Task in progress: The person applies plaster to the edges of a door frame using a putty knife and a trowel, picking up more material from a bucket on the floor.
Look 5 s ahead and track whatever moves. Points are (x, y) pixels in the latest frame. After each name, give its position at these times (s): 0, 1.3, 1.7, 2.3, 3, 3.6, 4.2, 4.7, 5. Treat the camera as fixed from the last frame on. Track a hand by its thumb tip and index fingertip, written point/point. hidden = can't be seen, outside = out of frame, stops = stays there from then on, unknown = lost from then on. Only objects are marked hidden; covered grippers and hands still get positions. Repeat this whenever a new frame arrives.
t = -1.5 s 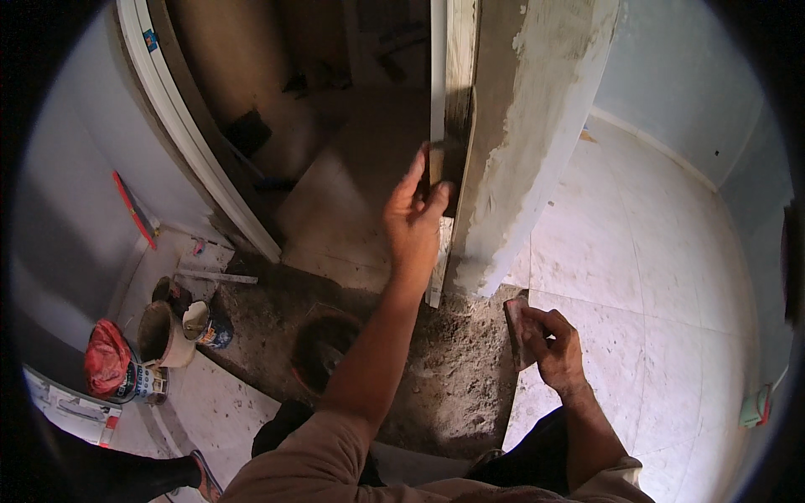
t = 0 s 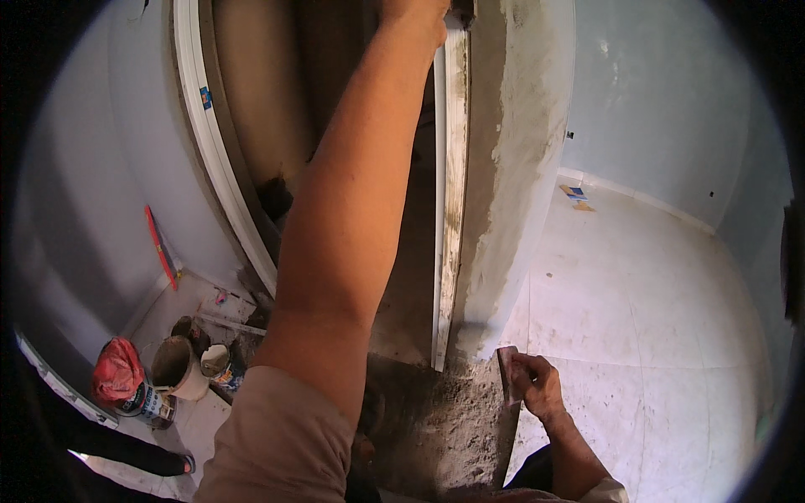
large rectangular gray plastering float: (460, 13) (405, 306) (411, 328) (378, 310) (375, 309) (381, 308) (385, 302) (415, 310) (411, 314)
small red plastering trowel: (509, 373) (484, 352) (496, 260) (491, 107) (487, 113) (476, 112) (482, 162) (450, 259) (500, 122)
left hand: outside (389, 325)/(405, 313) (393, 350)/(407, 328) (356, 318)/(373, 309) (360, 324)/(371, 307) (368, 322)/(379, 306) (373, 316)/(386, 300) (390, 327)/(403, 311) (393, 326)/(406, 311)
right hand: (519, 373)/(516, 359) (490, 364)/(498, 347) (499, 270)/(515, 255) (496, 104)/(492, 79) (484, 121)/(479, 100) (481, 90)/(479, 76) (488, 168)/(481, 146) (460, 275)/(465, 269) (503, 107)/(518, 91)

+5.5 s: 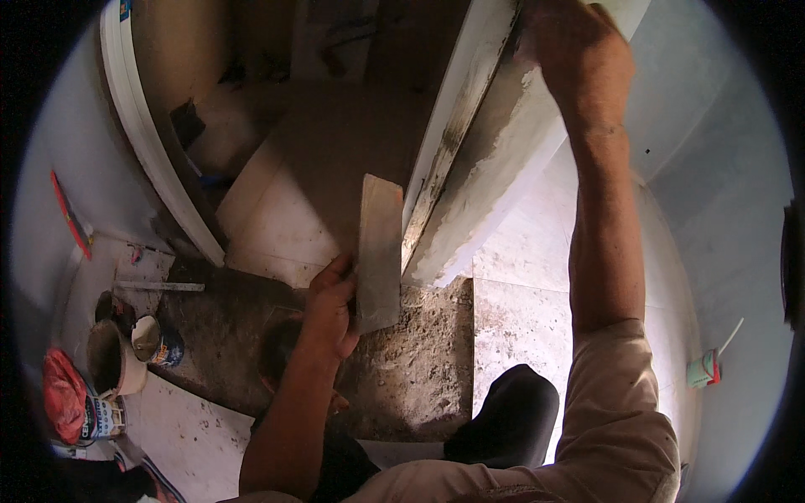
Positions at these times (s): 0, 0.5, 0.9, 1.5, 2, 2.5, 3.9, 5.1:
large rectangular gray plastering float: (380, 253) (369, 243) outside outside outside (502, 24) (344, 271) hidden
small red plastering trowel: (533, 30) (522, 48) (455, 295) (480, 287) (480, 289) (477, 288) (464, 292) (359, 331)
left hand: (359, 269)/(368, 249) (355, 262)/(360, 238) (420, 1)/outside outside outside outside (343, 277)/(327, 270) unknown
right hand: (548, 17)/outside (524, 63)/(521, 37) (463, 304)/(461, 277) (487, 294)/(488, 271) (489, 294)/(489, 272) (486, 293)/(485, 271) (476, 289)/(472, 273) (329, 354)/(328, 348)

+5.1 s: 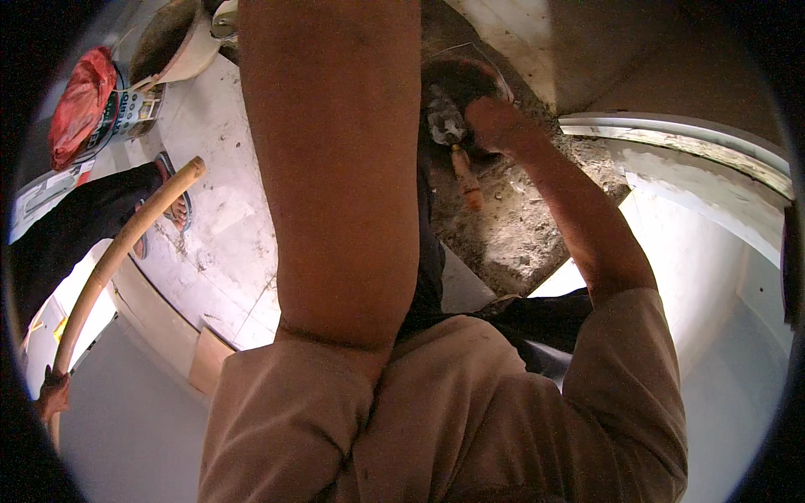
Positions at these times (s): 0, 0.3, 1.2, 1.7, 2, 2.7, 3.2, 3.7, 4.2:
large rectangular gray plastering float: hidden hidden outside outside outside outside outside outside (641, 57)
small red plastering trowel: (546, 146) (511, 129) (619, 146) (613, 153) (623, 160) (643, 163) (692, 162) (704, 185) (668, 151)
right hand: (485, 134)/(487, 127) (517, 120)/(512, 114) (618, 158)/(627, 151) (604, 156)/(621, 151) (618, 157)/(636, 155) (638, 161)/(653, 161) (670, 167)/(687, 164) (700, 183)/(709, 181) (685, 178)/(687, 144)

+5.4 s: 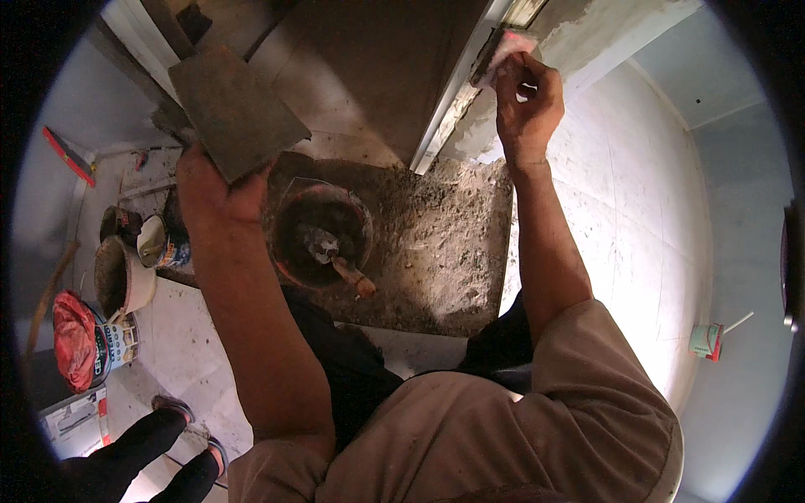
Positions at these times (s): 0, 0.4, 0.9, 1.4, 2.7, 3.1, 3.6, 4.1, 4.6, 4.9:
large rectangular gray plastering float: (235, 111) (236, 115) (239, 112) (246, 114) (301, 106) (337, 113) (135, 270) (172, 244) (121, 199) (145, 221)
small red plastering trowel: (504, 57) (507, 87) (531, 62) (506, 113) (415, 166) (386, 144) (381, 168) (412, 191) (422, 186) (401, 223)
left hand: (205, 125)/(226, 103) (216, 128)/(231, 107) (211, 124)/(231, 104) (238, 124)/(240, 108) (316, 133)/(302, 116) (324, 124)/(317, 138) (132, 254)/(134, 262) (160, 235)/(156, 240) (134, 232)/(130, 234) (151, 216)/(149, 205)
right hand: (506, 71)/(518, 69) (506, 100)/(509, 76) (526, 83)/(526, 56) (503, 115)/(504, 91) (424, 168)/(416, 151) (394, 150)/(392, 128) (391, 161)/(390, 149) (415, 181)/(415, 176) (425, 177)/(426, 163) (404, 211)/(403, 207)

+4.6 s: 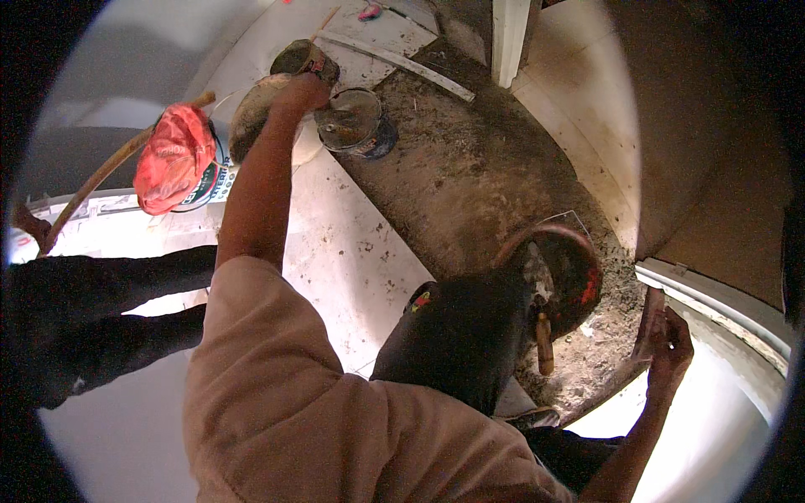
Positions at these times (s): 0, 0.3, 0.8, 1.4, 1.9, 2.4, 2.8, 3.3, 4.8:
large rectangular gray plastering float: (317, 53) (356, 114) (656, 264) (661, 270) (660, 267) (668, 275) (671, 279) (675, 279) (724, 297)
small red plastering trowel: (650, 324) (618, 347) (604, 411) (616, 423) (615, 426) (629, 425) (633, 425) (634, 425) (646, 419)
left hand: (318, 99)/(310, 97) (371, 117)/(370, 94) (638, 272)/(653, 259) (648, 274)/(660, 268) (647, 274)/(659, 259) (651, 281)/(664, 266) (653, 283)/(666, 268) (658, 283)/(669, 267) (703, 302)/(717, 283)
right hand: (659, 325)/(666, 308) (630, 343)/(629, 332) (601, 431)/(606, 419) (609, 441)/(616, 425) (614, 440)/(619, 428) (627, 431)/(634, 417) (632, 433)/(644, 418) (635, 432)/(647, 417) (650, 428)/(660, 411)

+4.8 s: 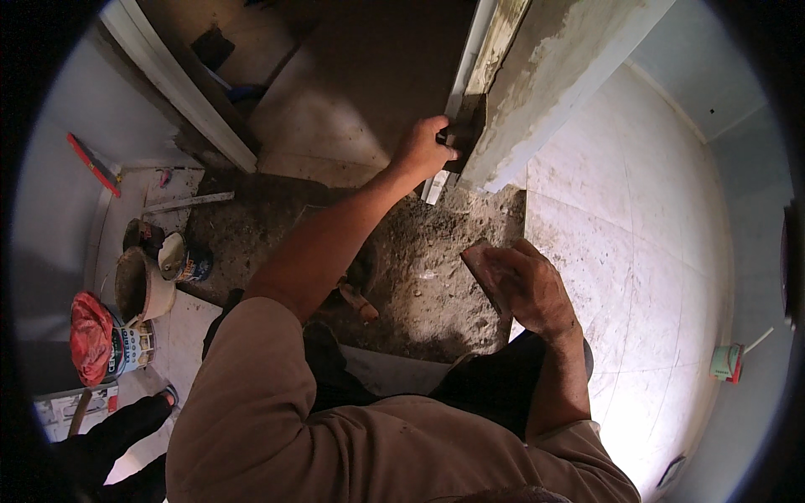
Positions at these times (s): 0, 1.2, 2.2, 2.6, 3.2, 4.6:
large rectangular gray plastering float: (472, 132) (488, 88) outside outside (335, 98) (323, 97)
small red plastering trowel: (487, 273) (489, 273) (493, 267) (500, 242) (519, 87) (470, 175)
left hand: (456, 156)/(454, 133) (471, 112)/(468, 89) outside outside (323, 100)/(314, 82) (318, 101)/(308, 82)
right hand: (505, 275)/(492, 254) (505, 276)/(495, 254) (504, 267)/(494, 248) (513, 237)/(510, 214) (512, 100)/(519, 77) (465, 178)/(478, 163)

